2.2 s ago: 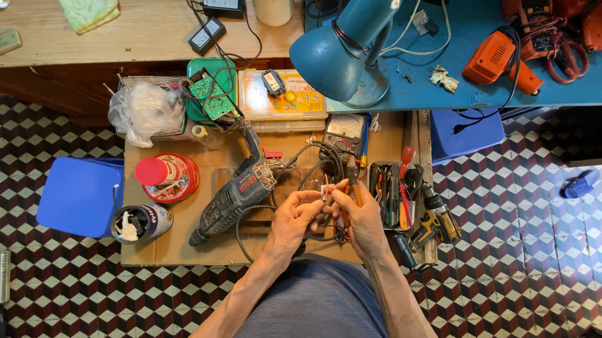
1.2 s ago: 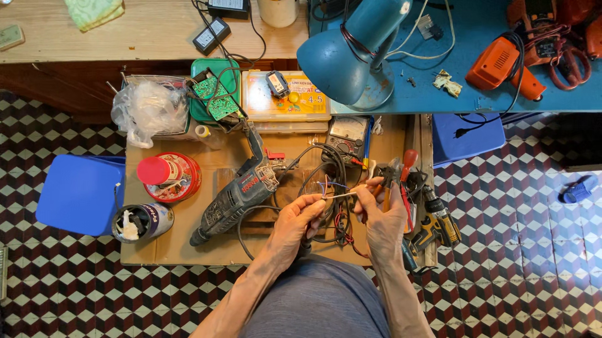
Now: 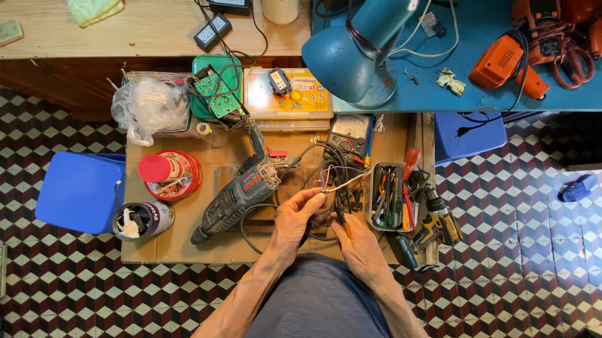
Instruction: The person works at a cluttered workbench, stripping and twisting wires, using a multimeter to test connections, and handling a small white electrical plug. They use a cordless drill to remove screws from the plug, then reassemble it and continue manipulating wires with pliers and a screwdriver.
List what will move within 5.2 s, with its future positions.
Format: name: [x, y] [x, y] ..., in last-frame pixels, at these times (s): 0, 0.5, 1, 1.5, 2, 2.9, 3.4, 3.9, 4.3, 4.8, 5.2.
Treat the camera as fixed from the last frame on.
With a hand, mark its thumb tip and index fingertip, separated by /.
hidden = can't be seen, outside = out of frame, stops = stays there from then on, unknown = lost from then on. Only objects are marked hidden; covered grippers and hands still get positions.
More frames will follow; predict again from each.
orange-handled cutting pliers: [342, 220] [336, 216] [336, 218] [339, 217] [334, 216] [333, 226] [335, 228] [345, 218] [337, 231] [334, 226] [333, 228]
black power cord with stripped wires: [315, 205] [319, 205] [319, 206] [321, 207] [316, 206] [314, 208] [317, 204] [319, 204] [312, 208] [308, 215] [307, 216]
short white wire strand: [348, 182] [344, 185] [346, 188] [345, 191] [345, 191] [343, 188] [346, 175] [338, 173] [329, 172] [349, 181] [343, 183]
left hand: [319, 197]/[325, 191] [321, 202]/[325, 193] [320, 203]/[325, 194] [325, 208]/[326, 196] [318, 198]/[325, 195] [320, 194]/[332, 199] [314, 183]/[330, 184] [317, 191]/[322, 183] [313, 192]/[321, 183] [314, 197]/[326, 187] [317, 198]/[327, 190]
right hand: [335, 223]/[333, 217] [330, 219]/[325, 217] [328, 216]/[323, 235] [331, 217]/[324, 235] [326, 216]/[322, 234] [326, 239]/[332, 254] [330, 231]/[332, 247] [339, 223]/[334, 234] [333, 227]/[325, 241] [330, 224]/[329, 247] [334, 223]/[325, 241]

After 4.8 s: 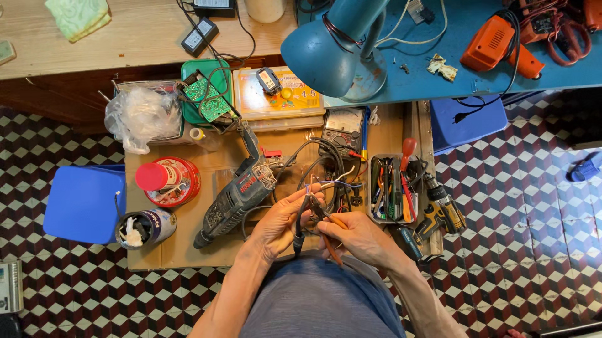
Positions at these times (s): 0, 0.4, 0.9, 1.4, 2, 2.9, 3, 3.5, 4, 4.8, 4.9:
short white wire strand: [339, 177] [333, 179] [342, 191] [325, 177] [335, 186] [332, 201] [334, 201] [333, 196] [335, 193] [337, 191] [341, 193]
left hand: [304, 196]/[317, 185] [307, 197]/[318, 188] [315, 204]/[328, 198] [317, 195]/[322, 182] [318, 204]/[321, 199] [315, 214]/[313, 214] [315, 213]/[315, 213] [312, 203]/[312, 197] stops
right hand: [321, 222]/[323, 245] [324, 221]/[318, 240] [324, 233]/[327, 249] [319, 228]/[322, 232] [327, 216]/[340, 220] [327, 222]/[331, 222] [325, 223]/[330, 225] [322, 229]/[331, 232] [323, 226]/[331, 224] stops

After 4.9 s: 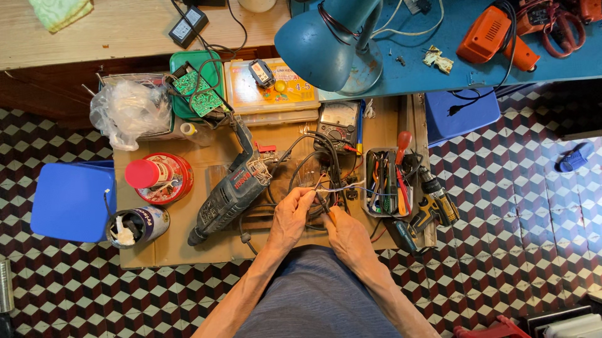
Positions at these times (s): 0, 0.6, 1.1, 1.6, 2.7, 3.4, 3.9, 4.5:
orange-handled cutting pliers: [327, 212] [328, 211] [365, 218] [384, 180] [361, 201] stops
black power cord with stripped wires: [303, 203] [304, 202] [287, 190] [290, 188] [269, 192] [276, 188] [286, 187] [288, 187]
short white wire strand: [340, 188] [335, 187] [342, 190] [356, 185] stops
left hand: [311, 194]/[316, 194] [313, 194]/[319, 196] [292, 180]/[292, 180] [294, 179]/[301, 174] [250, 156]/[254, 156] [260, 168]/[271, 161] [267, 162]/[268, 157] [269, 164]/[273, 163]
right hand: [326, 216]/[331, 219] [322, 213]/[331, 221] [358, 219]/[365, 224] [373, 189]/[381, 191] [287, 224]/[278, 220] [290, 219]/[291, 208] [303, 217]/[305, 204] [305, 219]/[304, 209]

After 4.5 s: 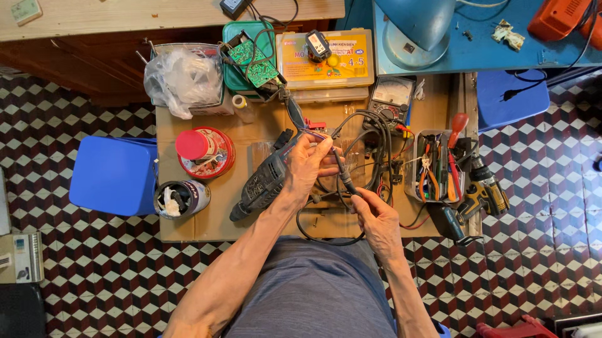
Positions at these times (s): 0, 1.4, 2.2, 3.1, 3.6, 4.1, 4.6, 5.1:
black power cord with stripped wires: [340, 166] [255, 167] [212, 133] [350, 181] [369, 190] [363, 197] [361, 207] [357, 205]
left hand: [326, 141]/[326, 141] [251, 172]/[259, 160] [209, 142]/[212, 126] [346, 170]/[348, 171] [362, 163]/[368, 168] [352, 167]/[357, 161] [341, 154]/[345, 152] [338, 149]/[342, 154]
right hand: [356, 200]/[352, 190] [316, 198]/[314, 180] [292, 183]/[297, 156] [342, 190]/[359, 175] [367, 195]/[368, 183] [366, 193]/[359, 193] [365, 208]/[358, 210] [363, 204]/[355, 204]

